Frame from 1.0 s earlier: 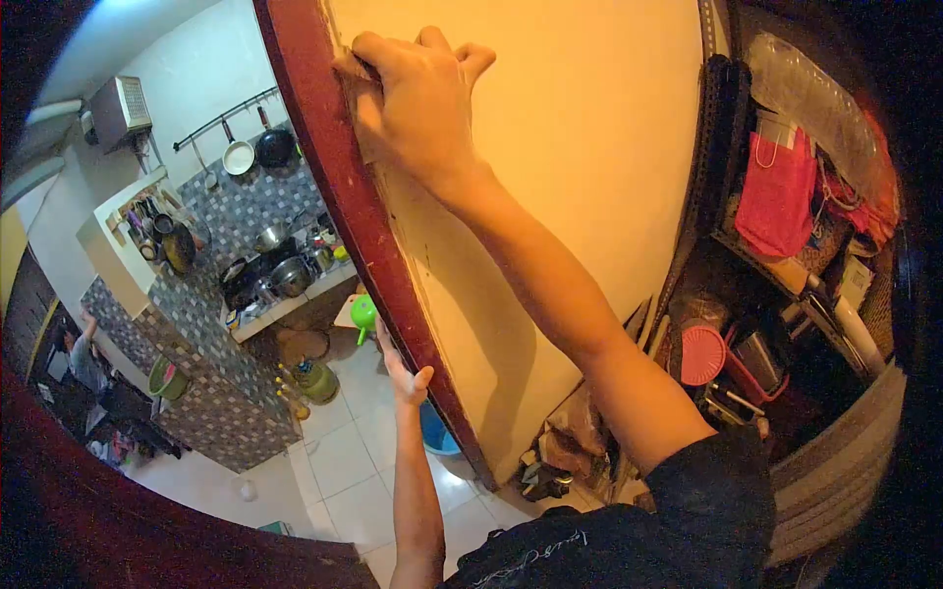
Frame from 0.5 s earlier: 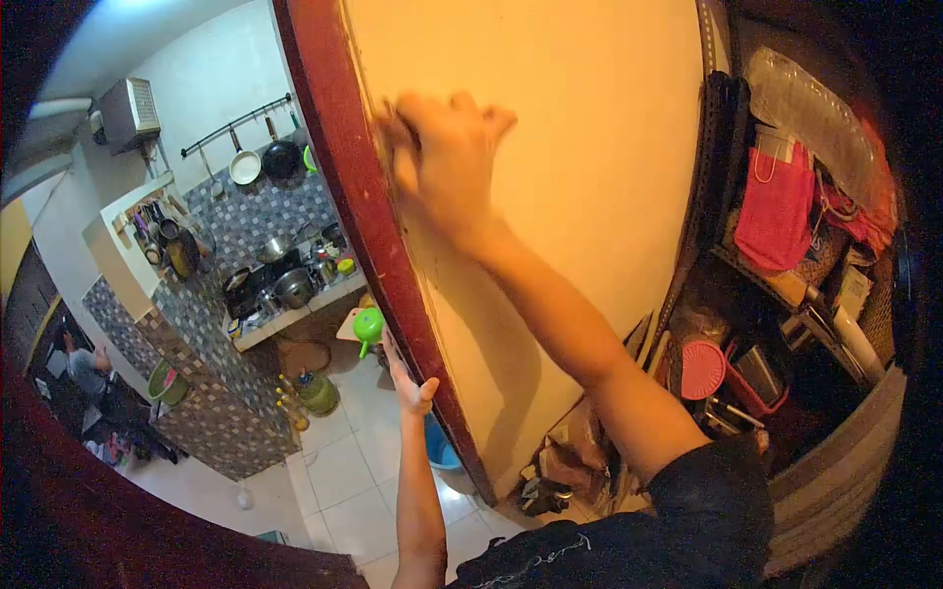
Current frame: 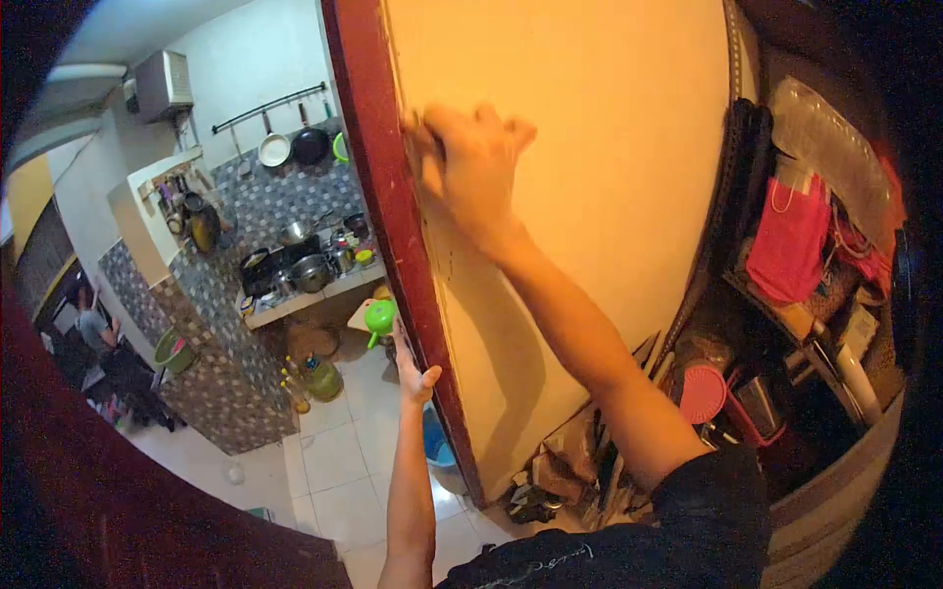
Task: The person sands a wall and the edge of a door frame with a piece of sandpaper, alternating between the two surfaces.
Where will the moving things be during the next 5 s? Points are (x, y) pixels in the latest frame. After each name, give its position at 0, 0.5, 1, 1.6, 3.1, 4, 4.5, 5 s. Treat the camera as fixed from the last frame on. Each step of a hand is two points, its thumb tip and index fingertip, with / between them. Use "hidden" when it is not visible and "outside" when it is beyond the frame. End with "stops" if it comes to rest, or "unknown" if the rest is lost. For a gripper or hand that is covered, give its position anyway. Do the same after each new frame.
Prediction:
piece of sandpaper: (421, 144) (450, 287) (576, 505) (579, 512) (600, 488) hidden hidden hidden
left hand: (437, 369)/(397, 316) (412, 401)/(382, 380) (573, 506)/(562, 501) (556, 503)/(566, 511) (587, 494)/(580, 489) (460, 85)/(406, 24) (451, 86)/(403, 27) (449, 85)/(402, 27)
right hand: (415, 127)/(421, 129) (454, 279)/(449, 273) (572, 493)/(568, 493) (595, 502)/(587, 501) (609, 498)/(590, 489) (524, 88)/(542, 37) outside outside

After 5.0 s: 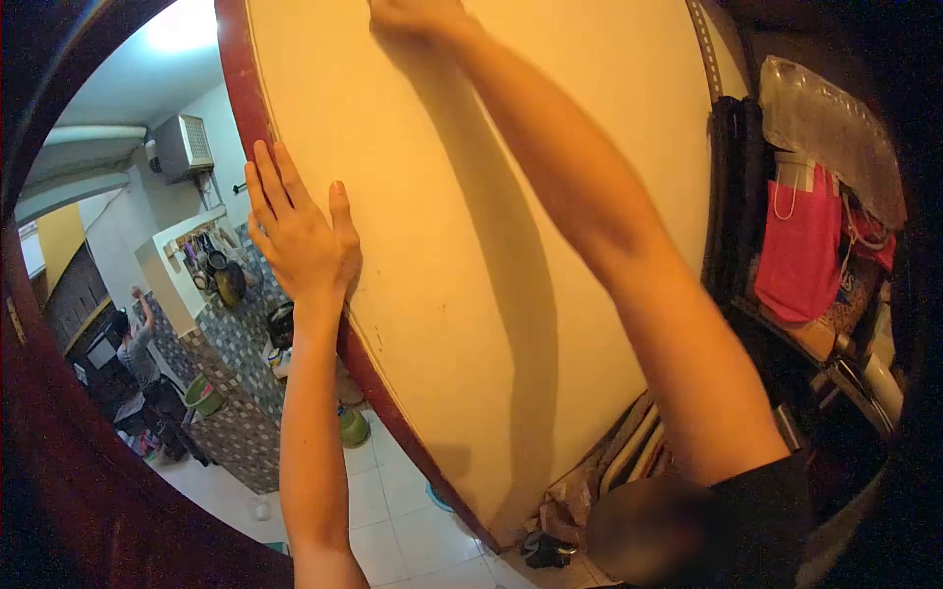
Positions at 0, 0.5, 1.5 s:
left hand: (334, 182)/(278, 145) (317, 187)/(255, 163) (293, 201)/(309, 181)
right hand: outside (423, 256)/(420, 195) (261, 21)/outside

